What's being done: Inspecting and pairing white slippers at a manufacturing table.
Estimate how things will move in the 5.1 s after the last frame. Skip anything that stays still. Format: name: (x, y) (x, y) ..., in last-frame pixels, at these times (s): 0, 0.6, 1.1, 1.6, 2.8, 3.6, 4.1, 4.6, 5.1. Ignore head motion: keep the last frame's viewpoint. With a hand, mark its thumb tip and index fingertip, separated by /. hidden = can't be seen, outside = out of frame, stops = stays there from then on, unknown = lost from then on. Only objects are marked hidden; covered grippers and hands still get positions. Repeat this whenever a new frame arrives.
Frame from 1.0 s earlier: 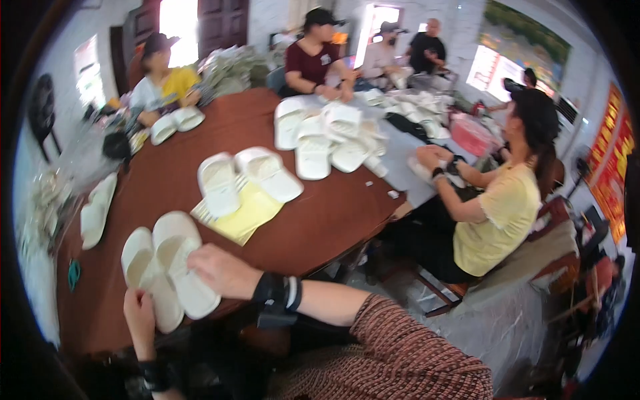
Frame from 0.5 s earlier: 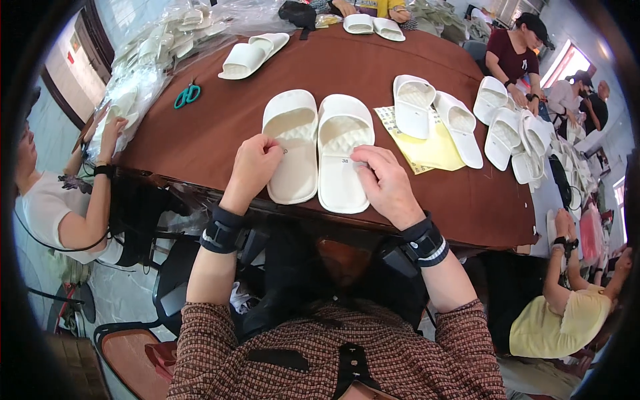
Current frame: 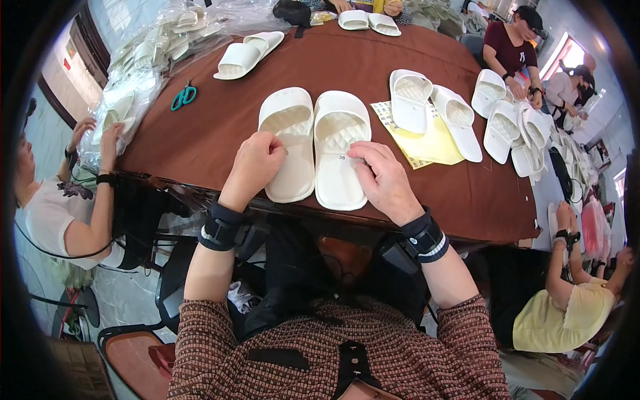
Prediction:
left hand: (279, 148)/(274, 146) (272, 146)/(271, 142) (260, 167)/(263, 155) (291, 168)/(275, 164) (281, 170)/(273, 156) (280, 168)/(273, 154) (286, 177)/(282, 164) (264, 184)/(261, 182) (270, 188)/(277, 206)
right hand: (359, 166)/(355, 154) (355, 165)/(351, 156) (339, 165)/(337, 159) (339, 164)/(338, 157) (339, 164)/(339, 158) (340, 165)/(339, 162) (353, 167)/(352, 158) (357, 169)/(354, 162) (341, 219)/(337, 182)

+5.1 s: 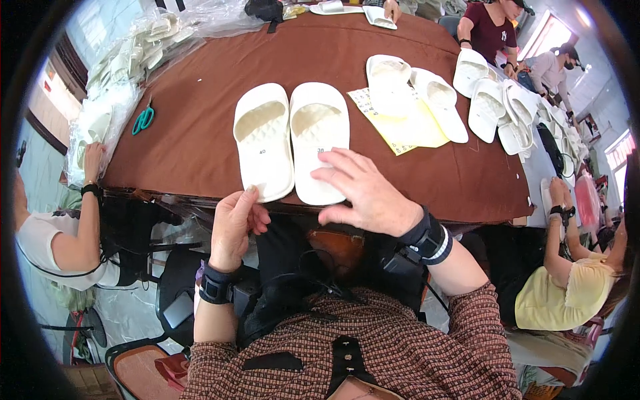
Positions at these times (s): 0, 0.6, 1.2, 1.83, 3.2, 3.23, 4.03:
white slide slipper: (264, 142) (270, 169) (268, 176) (277, 172) (277, 125) (278, 128) (305, 134)
white slide slipper: (320, 142) (320, 142) (324, 176) (355, 170) (360, 152) (362, 152) (365, 165)
left hand: (253, 188)/(262, 205) (265, 228)/(274, 228) (265, 221)/(271, 217) (271, 220)/(274, 207) (313, 204)/(296, 183) (319, 202)/(303, 181) (356, 210)/(343, 186)
right hand: (326, 213)/(318, 175) (351, 253)/(338, 211) (328, 150)/(327, 113) (372, 159)/(377, 133) (412, 161)/(400, 166) (417, 163)/(405, 168) (405, 176)/(382, 172)

